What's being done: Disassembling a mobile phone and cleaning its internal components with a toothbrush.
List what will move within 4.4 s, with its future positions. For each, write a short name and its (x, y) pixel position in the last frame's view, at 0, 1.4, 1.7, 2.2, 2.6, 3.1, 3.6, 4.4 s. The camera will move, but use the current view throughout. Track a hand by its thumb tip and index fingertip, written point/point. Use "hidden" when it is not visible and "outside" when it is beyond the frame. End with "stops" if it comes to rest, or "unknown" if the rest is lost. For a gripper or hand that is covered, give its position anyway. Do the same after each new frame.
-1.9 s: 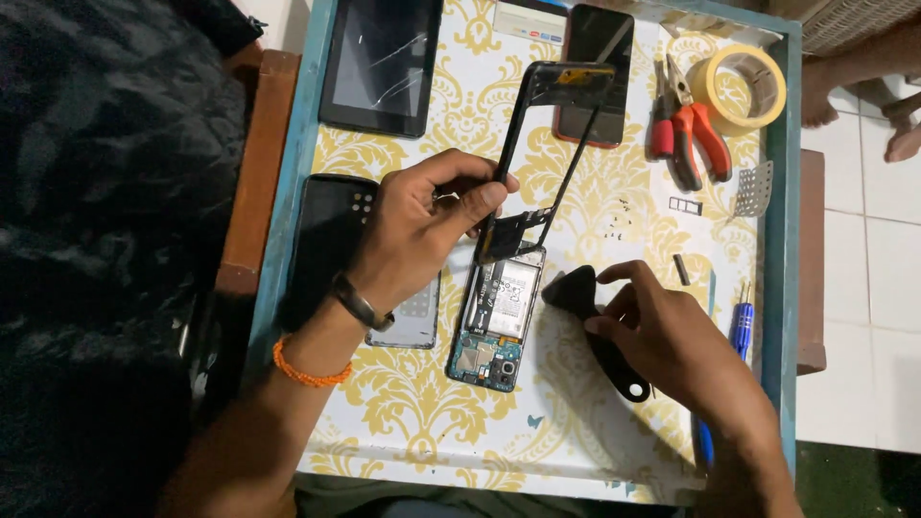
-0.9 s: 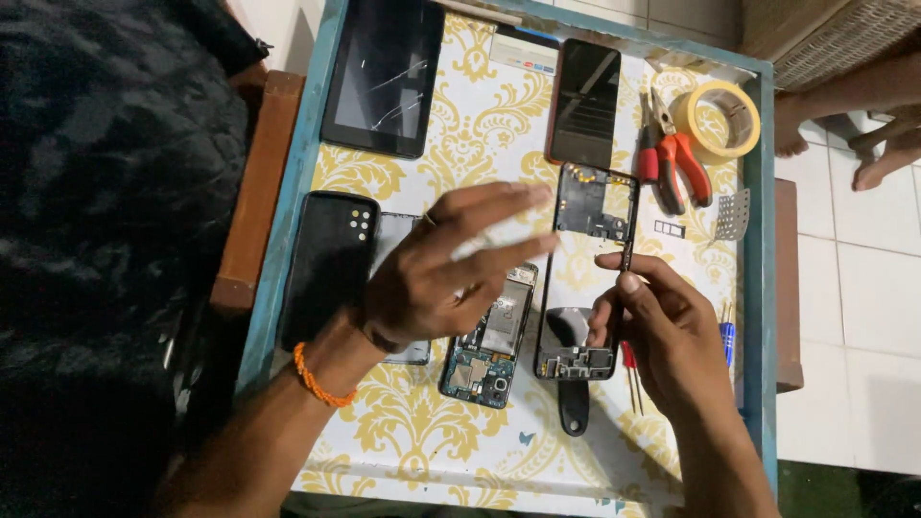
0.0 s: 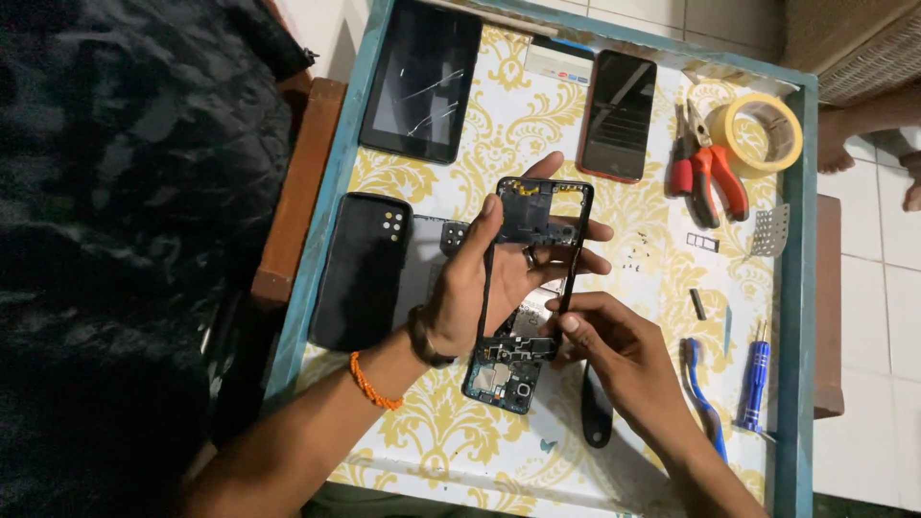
black phone midframe: (532, 269) (463, 198) (461, 197) (459, 195) stops
left hand: (492, 203)/(561, 164) (408, 140)/(469, 96) (406, 137)/(465, 93) (402, 136)/(462, 94) (403, 133)/(463, 90) (397, 133)/(461, 94) (394, 133)/(458, 87) (396, 135)/(456, 100)
right hand: (565, 320)/(553, 315) (509, 421)/(516, 291) (498, 407)/(493, 300) (506, 364)/(512, 287) (503, 352)/(511, 290) (505, 336)/(514, 286) (518, 325)/(513, 290) (513, 365)/(488, 339)

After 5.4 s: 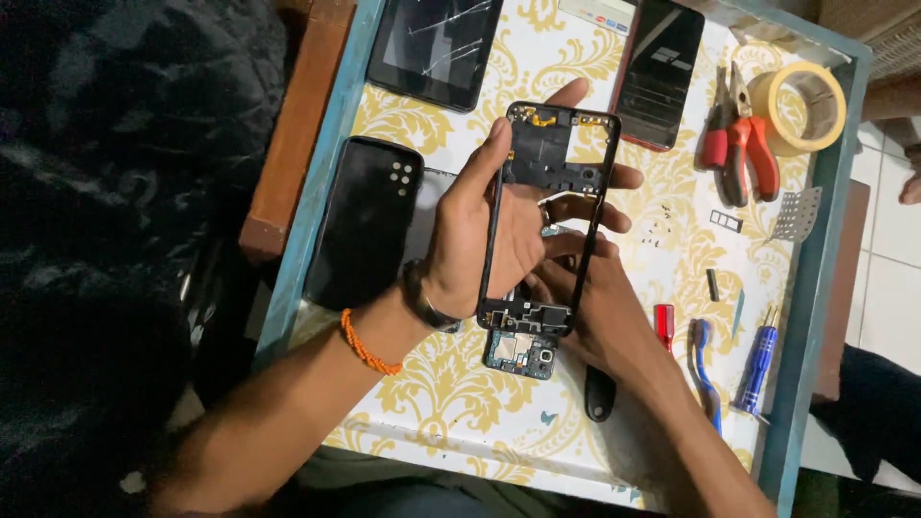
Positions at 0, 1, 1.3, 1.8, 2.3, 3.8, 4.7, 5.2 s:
black phone midframe: (548, 219) (572, 249) (562, 232) (566, 242) (563, 242) (553, 228) (554, 246) (580, 257)
blue toothbrush: (707, 381) (707, 381) (707, 381) (707, 381) (707, 381) (716, 400) (741, 309) (758, 245)
left hand: (499, 126)/(585, 90) (540, 155)/(630, 127) (518, 140)/(605, 106) (530, 149)/(611, 123) (524, 149)/(606, 119) (521, 135)/(593, 102) (524, 147)/(606, 128) (569, 175)/(626, 163)
right hand: (527, 284)/(528, 280) (557, 300)/(544, 293) (545, 303)/(525, 291) (516, 367)/(528, 322) (511, 375)/(515, 322) (718, 353)/(745, 376) (822, 255)/(799, 273) (749, 273)/(749, 223)

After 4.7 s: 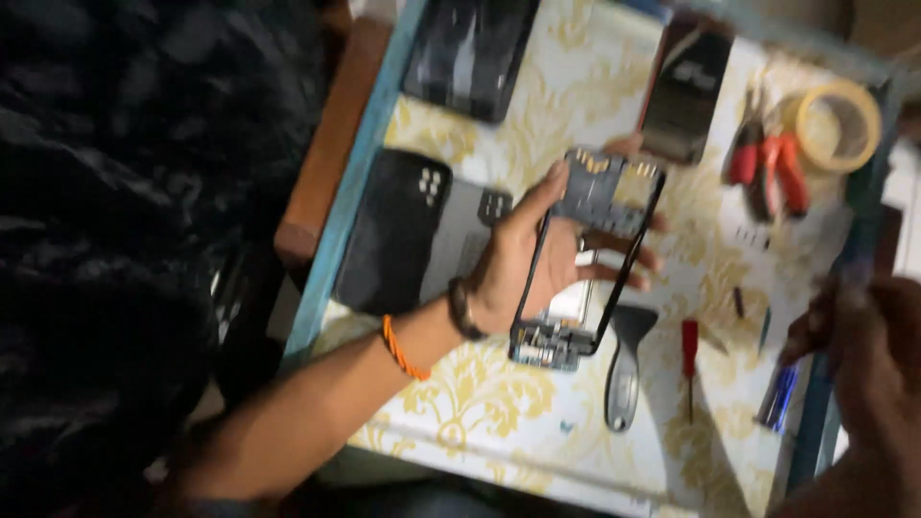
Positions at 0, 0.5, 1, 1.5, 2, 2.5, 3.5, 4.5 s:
black phone midframe: (587, 259) (611, 270) (620, 286) (627, 293) (617, 281) (624, 289) (630, 266) (621, 275)
blue toothbrush: (780, 323) (798, 258) (732, 261) (723, 252) (760, 260) (731, 255) (723, 262) (684, 274)
left hand: (560, 165)/(639, 147) (602, 192)/(656, 180) (613, 214)/(653, 192) (626, 219)/(657, 195) (613, 209)/(647, 179) (621, 215)/(660, 199) (621, 199)/(663, 171) (608, 206)/(659, 187)
right hand: (858, 273)/(833, 291) (782, 289)/(781, 239) (744, 254)/(735, 241) (696, 258)/(713, 256) (738, 257)/(758, 262) (715, 259)/(725, 262) (711, 260)/(738, 271) (709, 288)/(685, 286)

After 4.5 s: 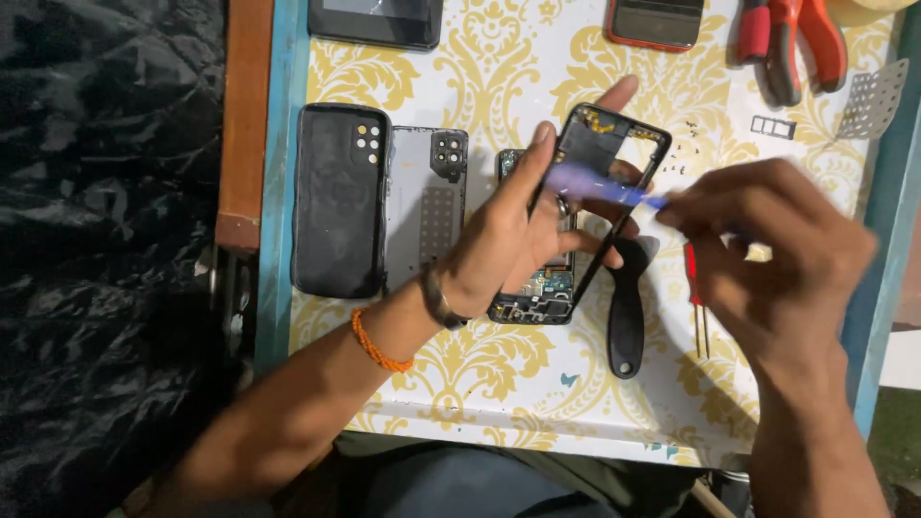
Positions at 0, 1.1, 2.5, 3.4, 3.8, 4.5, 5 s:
black phone midframe: (581, 216) (578, 215) (558, 197) (534, 171) (513, 158) (511, 157) (502, 152)
blue toothbrush: (659, 203) (721, 169) (713, 202) (661, 249) (614, 268) (571, 277) (633, 261)
left hand: (548, 131)/(623, 90) (549, 123)/(629, 79) (520, 115)/(600, 58) (466, 83)/(552, 23) (431, 70)/(506, 0) (430, 72)/(504, 4) (410, 62)/outside
right hand: (700, 211)/(668, 215) (722, 160)/(742, 179) (715, 199)/(728, 209) (686, 258)/(668, 263) (635, 270)/(625, 273) (610, 283)/(582, 287) (673, 267)/(645, 263)

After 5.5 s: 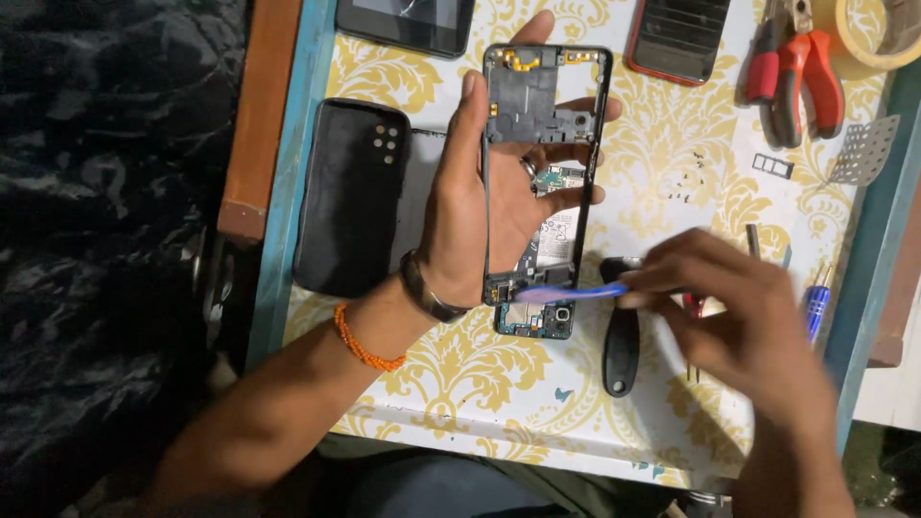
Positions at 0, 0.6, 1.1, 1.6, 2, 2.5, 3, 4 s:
black phone midframe: (541, 173) (562, 200) (571, 206) (600, 236) (615, 246) (611, 247) (597, 225) (594, 230)
blue toothbrush: (619, 291) (596, 302) (624, 269) (657, 236) (712, 215) (696, 215) (696, 258) (699, 236)
left hand: (470, 80)/(546, 29) (504, 108)/(577, 63) (515, 110)/(593, 66) (564, 146)/(641, 111) (590, 160)/(668, 124) (593, 163)/(667, 120) (559, 133)/(643, 84) (570, 139)/(643, 99)
right hand: (651, 305)/(625, 298) (641, 316)/(604, 310) (667, 273)/(639, 287) (662, 237)/(678, 245) (712, 214)/(736, 227) (704, 215)/(714, 226) (723, 258)/(715, 258) (705, 230)/(714, 240)

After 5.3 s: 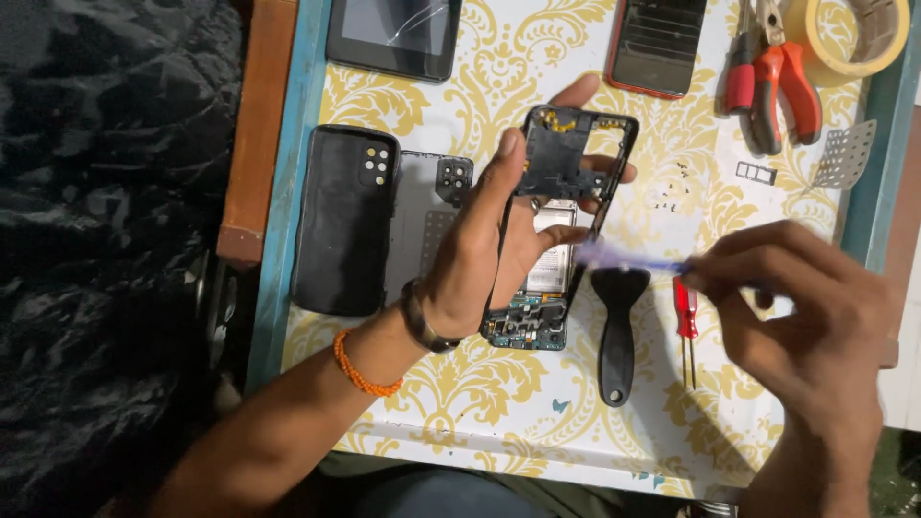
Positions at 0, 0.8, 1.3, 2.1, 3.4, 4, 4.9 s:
black phone midframe: (558, 223) (529, 198) (521, 192) (529, 199) (526, 199) (560, 231) (603, 268)
blue toothbrush: (679, 268) (602, 309) (622, 298) (575, 309) (609, 306) (598, 296) (689, 230)
left hand: (514, 138)/(591, 86) (458, 112)/(534, 57) (453, 105)/(520, 49) (463, 114)/(533, 61) (459, 109)/(527, 61) (514, 149)/(580, 102) (583, 193)/(645, 151)
right hand: (700, 263)/(693, 279) (653, 322)/(612, 325) (646, 303)/(631, 300) (604, 321)/(586, 307) (639, 324)/(616, 323) (624, 304)/(611, 298) (697, 232)/(705, 243)

